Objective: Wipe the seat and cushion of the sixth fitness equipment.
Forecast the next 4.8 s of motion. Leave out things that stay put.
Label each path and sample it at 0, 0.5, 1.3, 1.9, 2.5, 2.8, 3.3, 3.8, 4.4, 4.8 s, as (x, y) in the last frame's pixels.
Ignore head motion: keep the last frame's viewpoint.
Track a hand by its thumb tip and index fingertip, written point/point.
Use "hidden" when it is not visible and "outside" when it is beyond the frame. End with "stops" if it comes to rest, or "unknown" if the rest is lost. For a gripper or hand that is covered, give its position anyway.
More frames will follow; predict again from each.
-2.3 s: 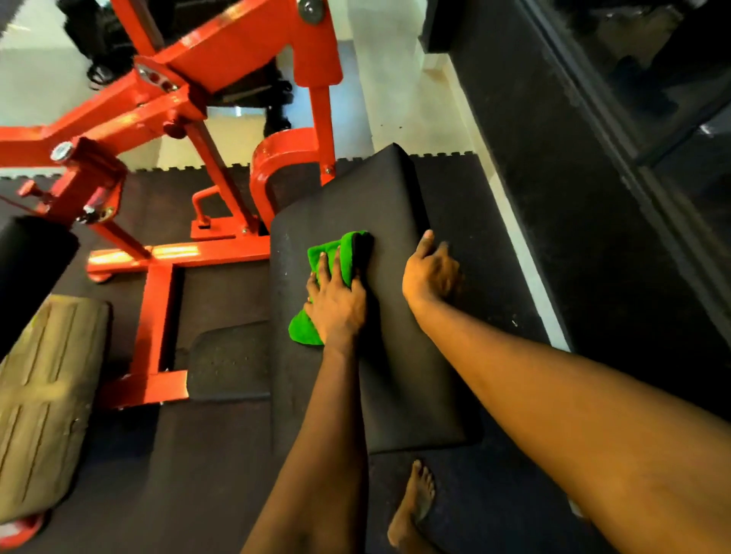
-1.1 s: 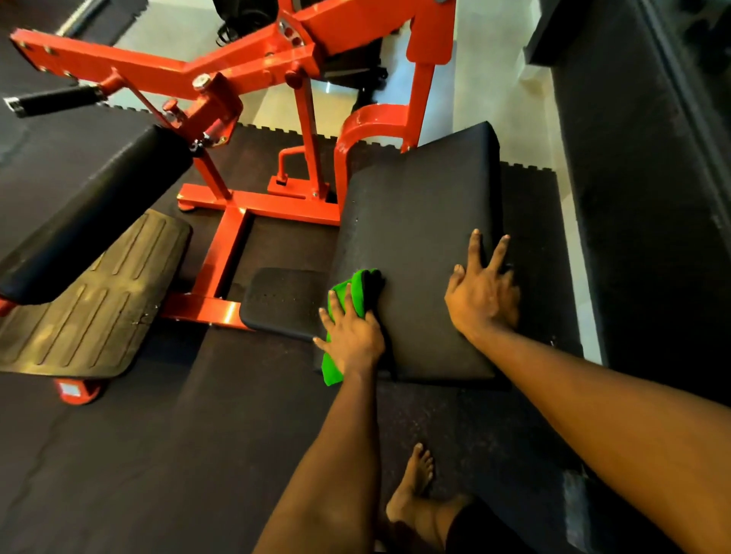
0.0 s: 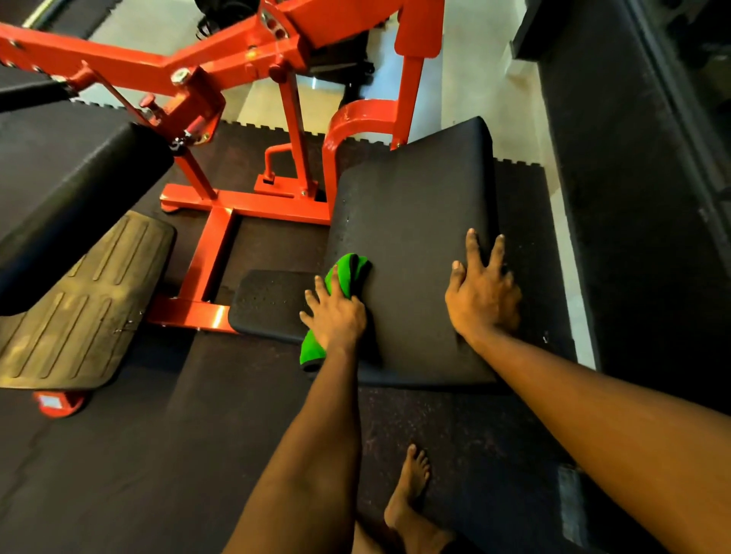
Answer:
green and black cleaning cloth: (335, 306) (352, 318) (366, 326) (349, 301) (344, 244) (343, 245) (361, 168) (339, 206) (346, 184) (327, 256)
left hand: (353, 301)/(332, 276) (341, 272)/(345, 279) (383, 296)/(369, 303) (385, 286)/(358, 263) (373, 240)/(360, 223) (367, 241)/(361, 222) (377, 160)/(370, 155) (349, 209)/(335, 198) (346, 175)/(337, 179) (327, 237)/(327, 246)
right hand: (459, 266)/(476, 234) (459, 267)/(475, 236) (460, 266)/(475, 237) (438, 219)/(451, 188) (440, 216)/(456, 192) (436, 183)/(453, 155) stops

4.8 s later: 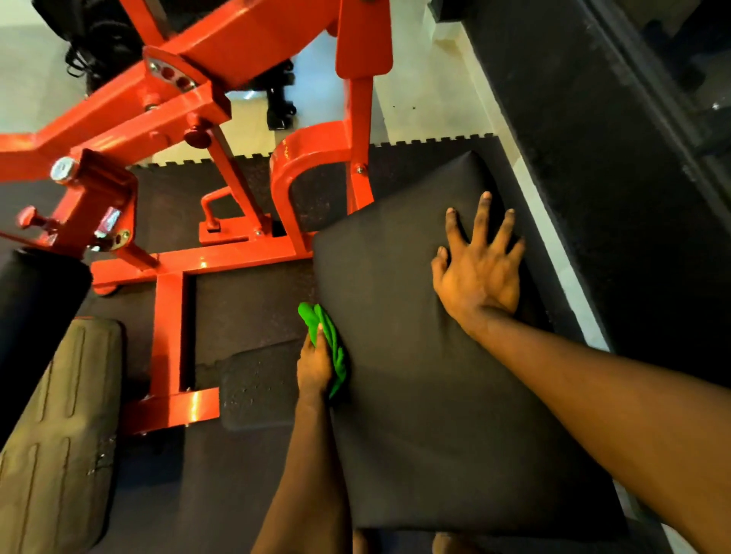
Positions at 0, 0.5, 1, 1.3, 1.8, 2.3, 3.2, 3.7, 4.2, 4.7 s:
green and black cleaning cloth: (326, 345) (351, 455) (469, 503) (584, 493) (567, 471) (517, 351) (535, 371) (535, 374) (480, 230) (451, 180)
left hand: (322, 327)/(320, 329) (352, 443)/(328, 434) (491, 512)/(446, 458) (572, 508)/(550, 453) (441, 454)/(431, 426) (421, 355)/(404, 325) (422, 347)/(404, 317) (421, 366)/(404, 338) (397, 271)/(367, 273) (394, 269)/(365, 271)
right hand: (445, 253)/(460, 211) (437, 272)/(445, 231) (560, 376)/(552, 373) (583, 439)/(608, 385) (539, 457)/(600, 402) (542, 313)/(558, 314) (539, 365)/(559, 327) (542, 359)/(567, 321) (483, 210)/(501, 178) (449, 171)/(445, 148)

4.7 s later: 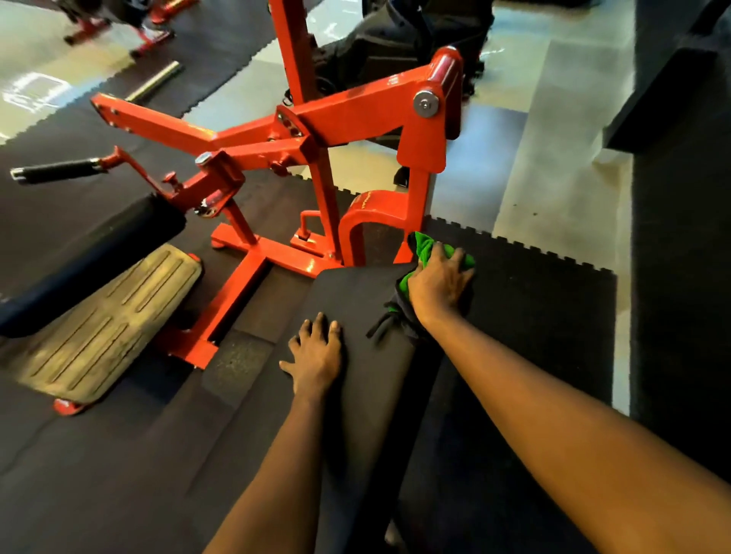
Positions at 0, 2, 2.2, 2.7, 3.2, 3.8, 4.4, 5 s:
green and black cleaning cloth: (425, 278) (355, 268) (342, 285) (372, 269) (347, 318) outside outside outside
left hand: (334, 323)/(321, 314) (327, 302)/(304, 307) (327, 302)/(304, 307) (318, 297)/(305, 305) (277, 306)/(294, 316) outside outside outside
right hand: (422, 268)/(435, 249) (331, 264)/(332, 269) (325, 267)/(327, 282) (356, 267)/(359, 271) (341, 337)/(286, 285) outside (270, 484)/(267, 464) (272, 477)/(264, 443)

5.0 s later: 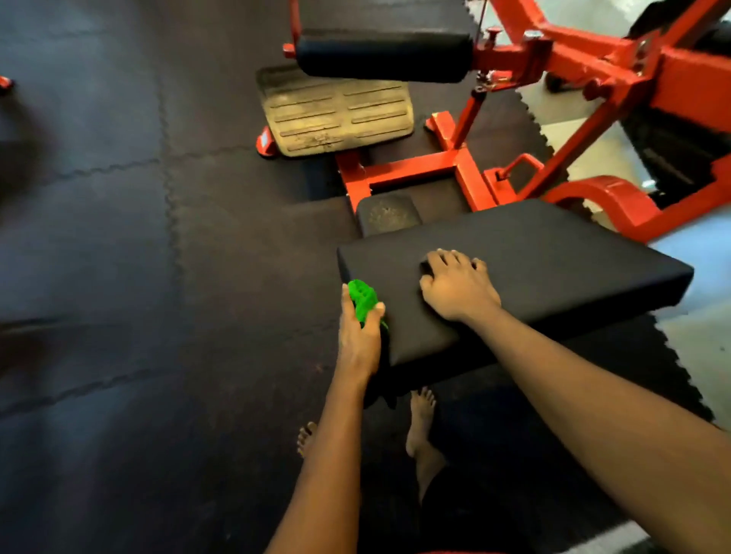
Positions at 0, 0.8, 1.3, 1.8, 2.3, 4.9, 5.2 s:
green and black cleaning cloth: (365, 311) (354, 290) (336, 257) (333, 262) (330, 234) hidden hidden
left hand: (383, 303)/(347, 286) (364, 284)/(340, 278) (344, 251)/(327, 250) (335, 260)/(339, 262) (328, 227)/(338, 228) unknown
right hand: (428, 276)/(431, 257) (416, 268)/(418, 252) (400, 259)/(401, 240) (385, 247)/(387, 228) (383, 242)/(387, 224) (500, 230)/(533, 232) (500, 229)/(534, 230)

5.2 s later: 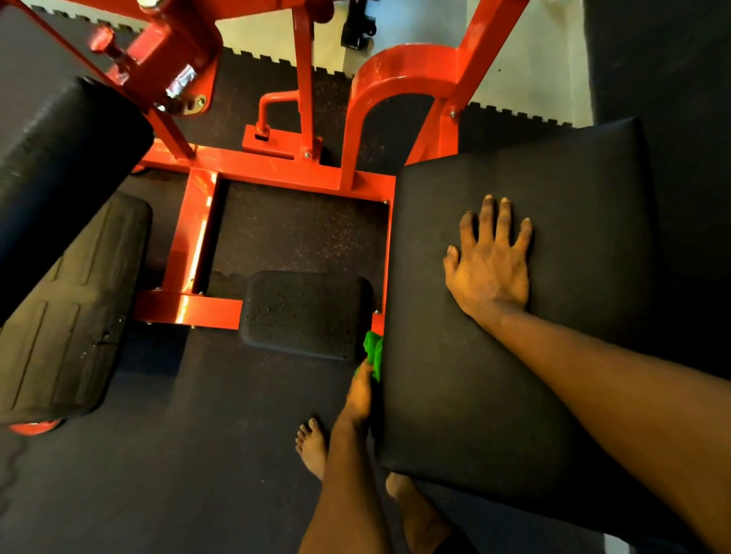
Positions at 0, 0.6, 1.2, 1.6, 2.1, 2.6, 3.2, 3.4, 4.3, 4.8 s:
green and black cleaning cloth: hidden (378, 235) (390, 160) (379, 244) (404, 165) (384, 289) (362, 395) (329, 415) (264, 423) (329, 362)
right hand: (455, 251)/(476, 216) (454, 245)/(469, 205) (462, 191)/(483, 151) (462, 189)/(484, 151) (463, 190)/(484, 151) (461, 189)/(484, 153) (432, 351)/(405, 315) (375, 406)/(352, 351) (262, 414)/(296, 383) (325, 349)/(345, 344)

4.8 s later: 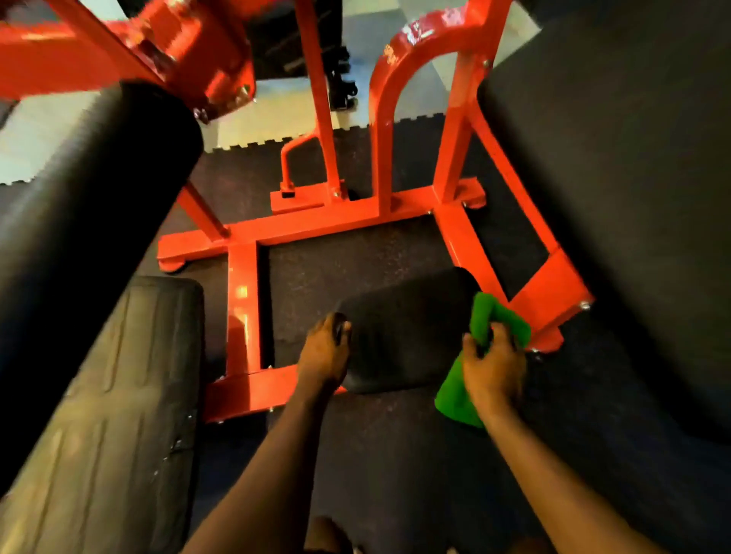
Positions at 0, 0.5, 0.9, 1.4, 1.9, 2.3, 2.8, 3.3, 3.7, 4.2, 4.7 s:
green and black cleaning cloth: (480, 360) (455, 350) (459, 348) (460, 345) (461, 346) (469, 323) (474, 322) (475, 322) (470, 328) (464, 311) (453, 295)
left hand: (346, 327)/(345, 325) (329, 314)/(333, 305) (327, 322)/(322, 309) (332, 320)/(326, 309) stops
right hand: (468, 342)/(489, 330) (430, 337)/(457, 309) (444, 333)/(468, 308) (444, 334)/(468, 308) (454, 334)/(473, 309) (474, 301)/(484, 295) (483, 299)/(490, 301) (480, 299)/(493, 298) (464, 312)/(486, 293) (449, 304)/(455, 277) (449, 285)/(454, 265)

